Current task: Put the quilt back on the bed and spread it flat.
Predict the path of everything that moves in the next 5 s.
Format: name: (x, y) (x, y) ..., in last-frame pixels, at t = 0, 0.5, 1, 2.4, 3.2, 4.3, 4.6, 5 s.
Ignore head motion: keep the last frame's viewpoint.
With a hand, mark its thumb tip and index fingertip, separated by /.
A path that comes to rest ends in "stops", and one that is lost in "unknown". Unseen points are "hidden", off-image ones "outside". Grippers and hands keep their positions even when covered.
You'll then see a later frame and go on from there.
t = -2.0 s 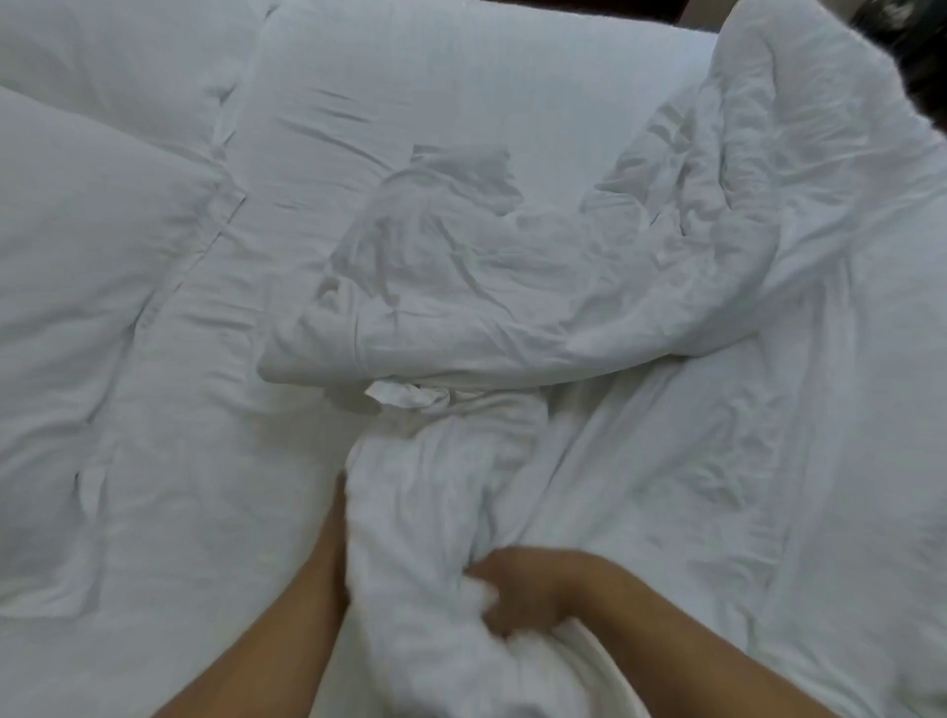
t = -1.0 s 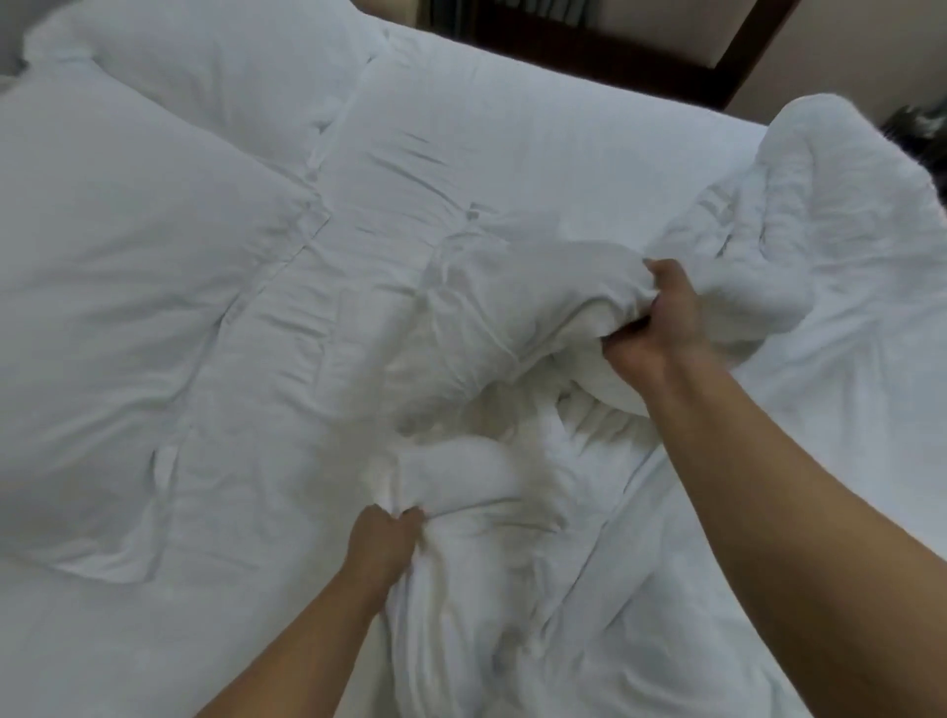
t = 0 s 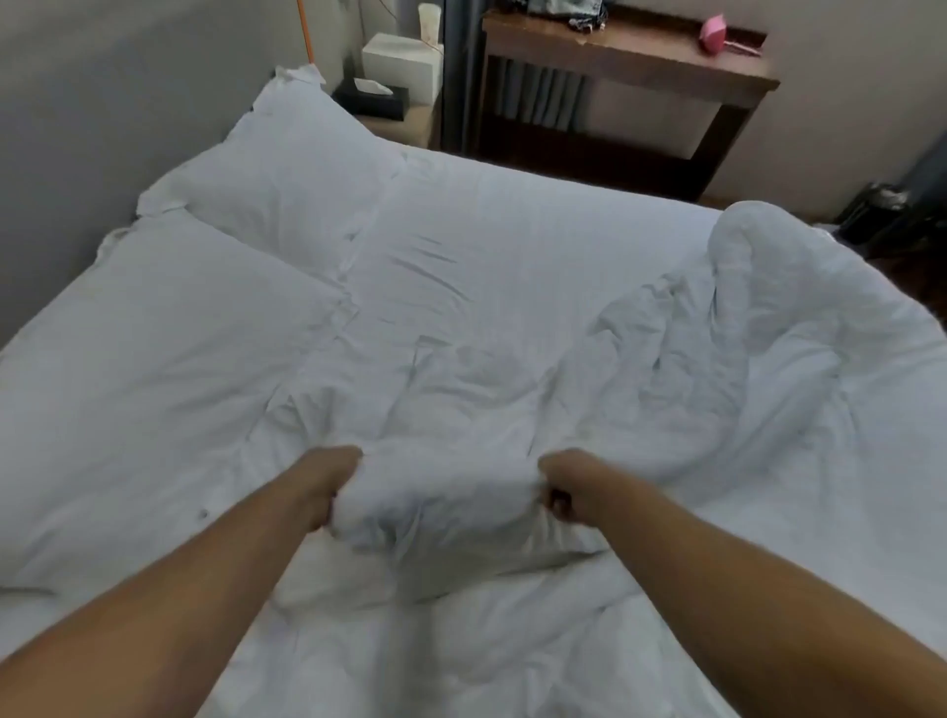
white quilt: (621, 444) (557, 463) (605, 471) (647, 553) (443, 516) (457, 531) (455, 527) (467, 540)
left hand: (365, 453)/(367, 463) (365, 285)/(349, 285) (426, 528)/(423, 528) outside (192, 635)/(107, 644) outside/(19, 713) (138, 646)/(97, 661) (125, 657)/(75, 616)
right hand: (541, 469)/(534, 472) (565, 274)/(550, 291) (562, 535)/(555, 538) outside outside/(347, 690) outside outside outside/(349, 703)

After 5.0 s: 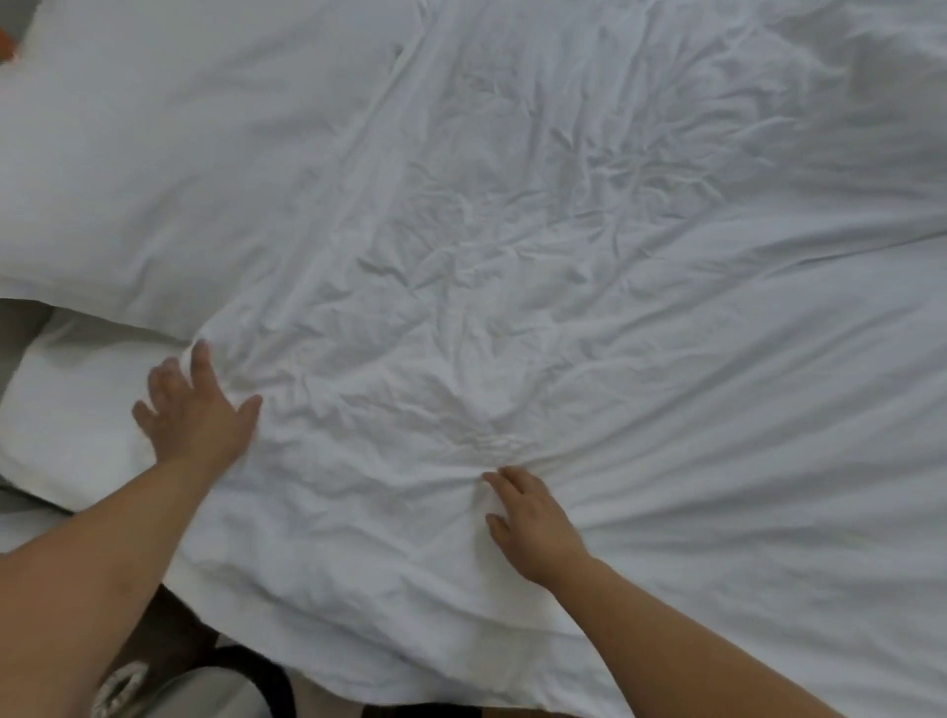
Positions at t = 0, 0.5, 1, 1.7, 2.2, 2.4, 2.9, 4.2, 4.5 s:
white quilt: (651, 296) (727, 337) (817, 347) (834, 395) outside outside outside outside outside
left hand: (257, 398)/(198, 353) (594, 643)/(581, 575) (582, 715)/(619, 684) outside outside outside outside outside outside
right hand: (490, 510)/(488, 465) (656, 581)/(658, 542) outside outside outside outside outside outside outside

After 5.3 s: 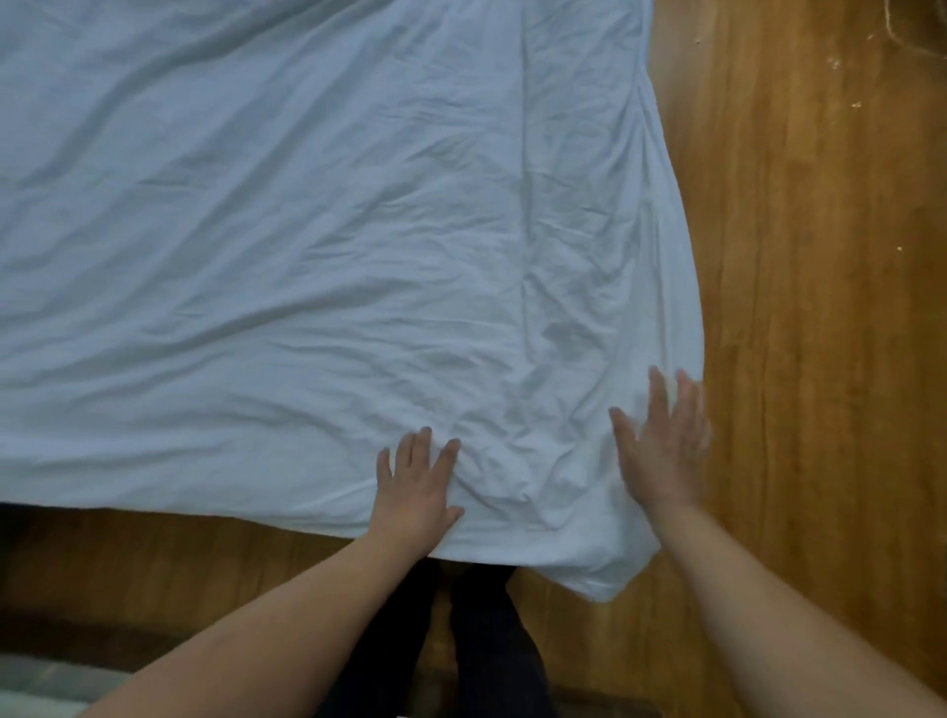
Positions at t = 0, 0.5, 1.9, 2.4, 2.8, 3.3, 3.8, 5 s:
white quilt: (296, 207) (286, 206) (451, 249) (411, 227) (401, 176) (324, 161) stops
left hand: (464, 500)/(452, 430) (399, 516)/(403, 508) (640, 534)/(624, 463) (608, 531)/(613, 485) (609, 500)/(604, 458) (750, 427)/(709, 400) (798, 272)/(751, 263) outside
right hand: (609, 408)/(657, 372) (553, 495)/(548, 489) (688, 429)/(683, 444) (688, 486)/(723, 496) (631, 467)/(634, 431) (857, 382)/(826, 361) (934, 179)/(893, 179) outside

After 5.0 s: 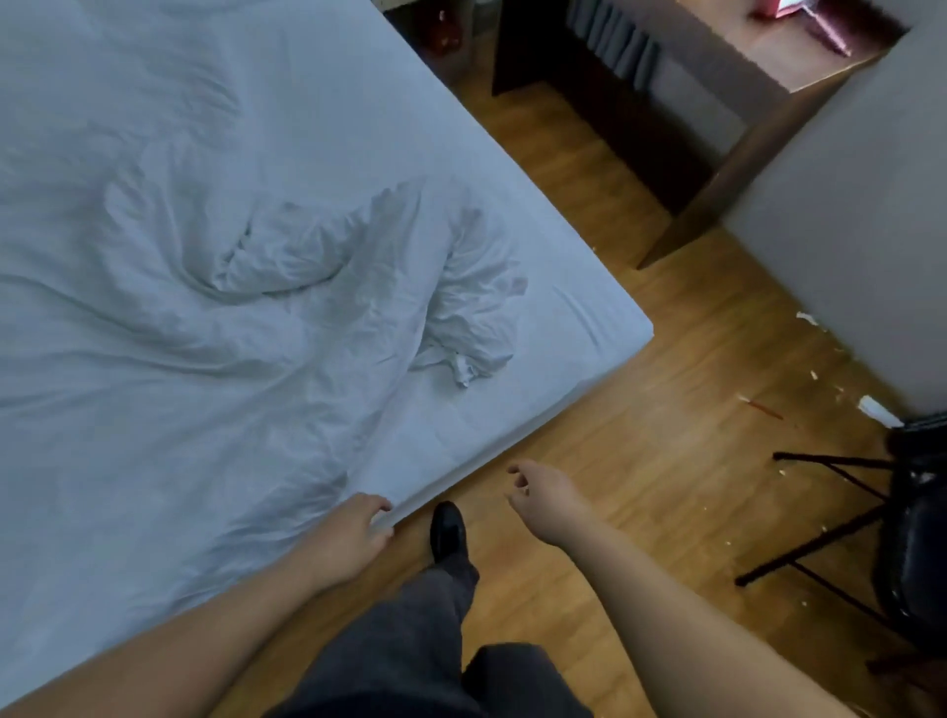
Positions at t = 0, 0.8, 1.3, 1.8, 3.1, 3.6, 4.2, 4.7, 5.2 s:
white quilt: (163, 355) (163, 355) (214, 392) (313, 359) (372, 318) (406, 316) (408, 279) (454, 253) (381, 215)
left hand: (393, 522)/(393, 500) (481, 396)/(466, 394) (513, 387)/(497, 390) (562, 350)/(541, 398) (616, 289)/(596, 305) (636, 284)/(611, 287) (684, 273)/(652, 293) (621, 228)/(603, 231) (620, 202)/(600, 227)
right hand: (509, 483)/(508, 465) (499, 363)/(467, 332) (532, 320)/(515, 327) (646, 304)/(639, 325) (595, 259)/(595, 258) (603, 255)/(605, 262) (583, 217)/(586, 221) (582, 205)/(577, 214) (508, 180)/(499, 188)

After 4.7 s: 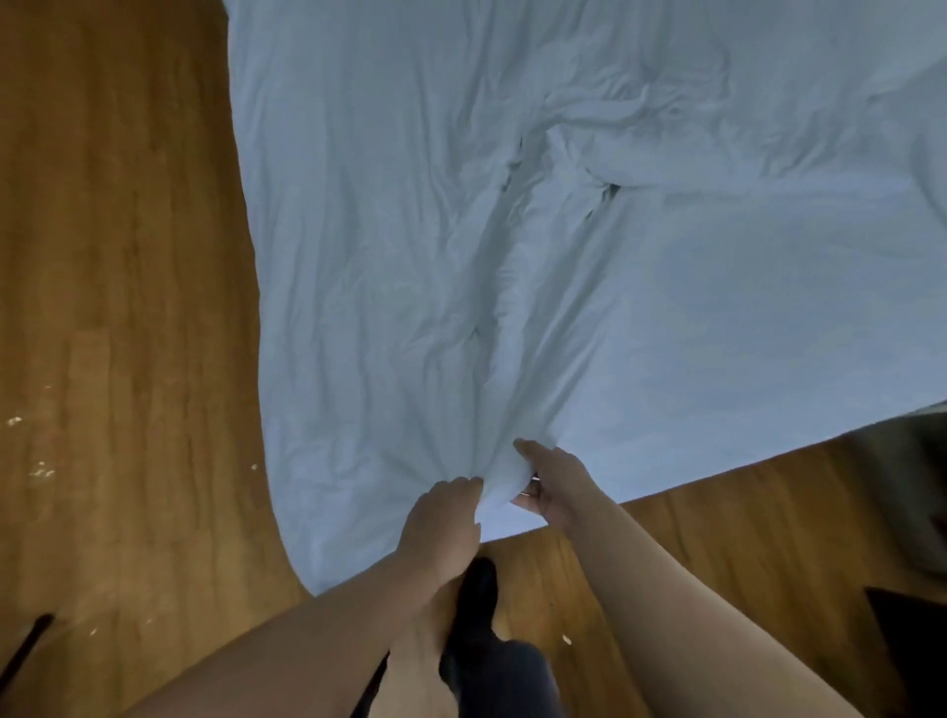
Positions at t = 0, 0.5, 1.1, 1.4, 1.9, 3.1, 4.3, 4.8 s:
white quilt: (444, 178) (546, 126) (553, 164) (527, 176) (572, 188) (695, 184) (761, 171) (803, 175)
left hand: (468, 511)/(478, 485) (507, 512)/(492, 492) (600, 474)/(597, 468) (590, 469)/(582, 453) (635, 422)/(621, 382) (766, 397)/(730, 367) (828, 384)/(804, 378) (861, 401)/(859, 396)
right hand: (519, 450)/(515, 450) (602, 382)/(597, 374) (658, 422)/(624, 372) (665, 380)/(654, 368) (654, 414)/(682, 415) (762, 385)/(759, 389) (838, 387)/(812, 385) (820, 293)/(803, 303)

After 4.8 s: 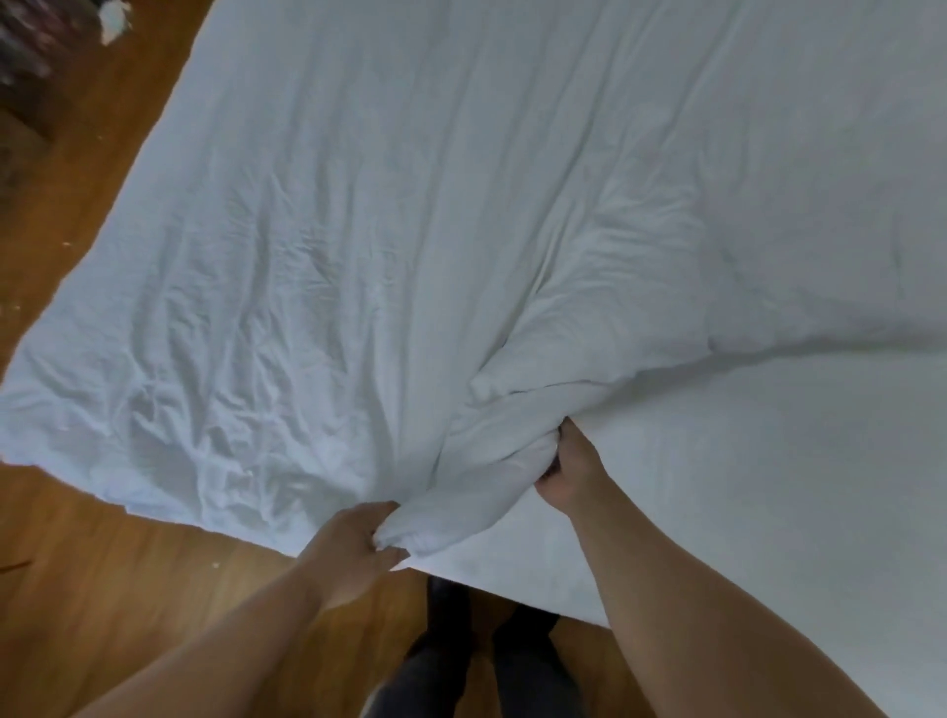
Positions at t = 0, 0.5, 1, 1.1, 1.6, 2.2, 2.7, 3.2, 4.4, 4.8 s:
white quilt: (444, 222) (437, 252) (454, 255) (472, 260) (608, 283) (651, 265) (671, 289) (689, 279) (749, 312) (823, 328)
left hand: (403, 546)/(410, 540) (577, 605)/(551, 482) (526, 555)/(547, 512) (535, 557)/(549, 506) (772, 543)/(701, 478) (818, 569)/(740, 491) (810, 557)/(813, 574) (839, 593)/(788, 533) (862, 706)/(820, 615) outside/(827, 545)
right hand: (542, 409)/(526, 411) (558, 553)/(554, 560) (624, 433)/(597, 435) (638, 408)/(606, 404) (743, 560)/(730, 568) (786, 462)/(762, 467) (886, 598)/(868, 632) (934, 535)/(892, 533) outside outside/(919, 520)

